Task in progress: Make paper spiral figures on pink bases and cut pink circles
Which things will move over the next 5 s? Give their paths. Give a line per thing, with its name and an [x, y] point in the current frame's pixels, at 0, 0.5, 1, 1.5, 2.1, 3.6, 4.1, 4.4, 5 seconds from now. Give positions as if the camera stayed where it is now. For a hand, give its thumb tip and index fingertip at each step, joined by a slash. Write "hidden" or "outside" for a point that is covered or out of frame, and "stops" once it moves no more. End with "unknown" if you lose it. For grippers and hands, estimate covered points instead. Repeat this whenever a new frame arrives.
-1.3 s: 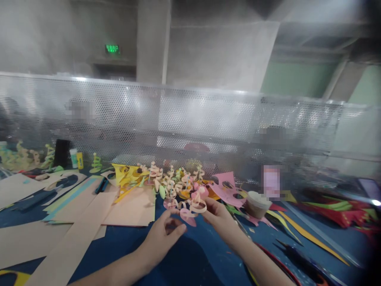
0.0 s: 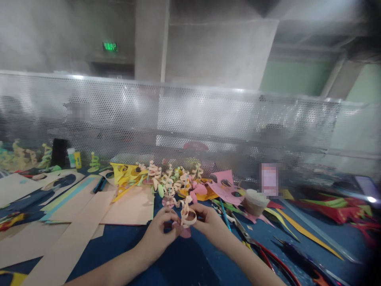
peach paper spiral on pink base: [187, 218] [188, 221] [188, 221] [187, 223] [199, 203] [201, 195] [200, 194] stops
right hand: [184, 220]/[184, 220] [183, 220]/[182, 217] [186, 220]/[184, 217] [182, 219]/[185, 219] [200, 203]/[195, 200] [201, 195]/[202, 192] [197, 198]/[198, 196] [200, 191]/[201, 191] [198, 192]/[199, 193]

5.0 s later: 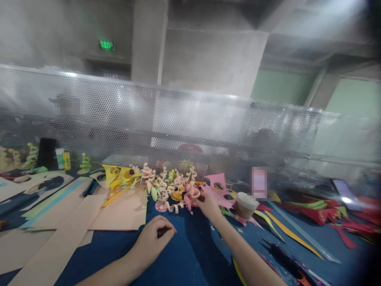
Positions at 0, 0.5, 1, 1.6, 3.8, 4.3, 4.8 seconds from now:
pink paper sheet with drawn circles: [218, 188] [218, 188] [218, 188] [218, 188] [217, 188] [223, 178] [207, 212]
left hand: [173, 230]/[177, 235] [174, 230]/[177, 236] [173, 229]/[177, 235] [174, 230]/[178, 235] [175, 230]/[178, 236] [175, 229]/[178, 237] [162, 201]/[180, 217]
right hand: [192, 196]/[192, 196] [197, 197]/[197, 196] [194, 195]/[191, 195] [198, 191]/[195, 195] [222, 192]/[222, 191] [238, 177]/[233, 174] [245, 214]/[239, 208]

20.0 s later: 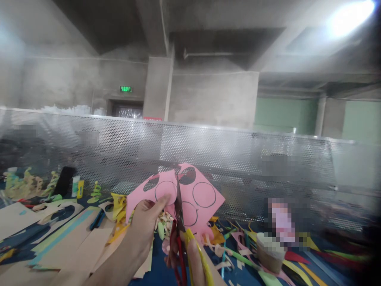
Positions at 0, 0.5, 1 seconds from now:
left hand: [173, 196]/[173, 206] [176, 198]/[176, 201] [178, 195]/[177, 189]

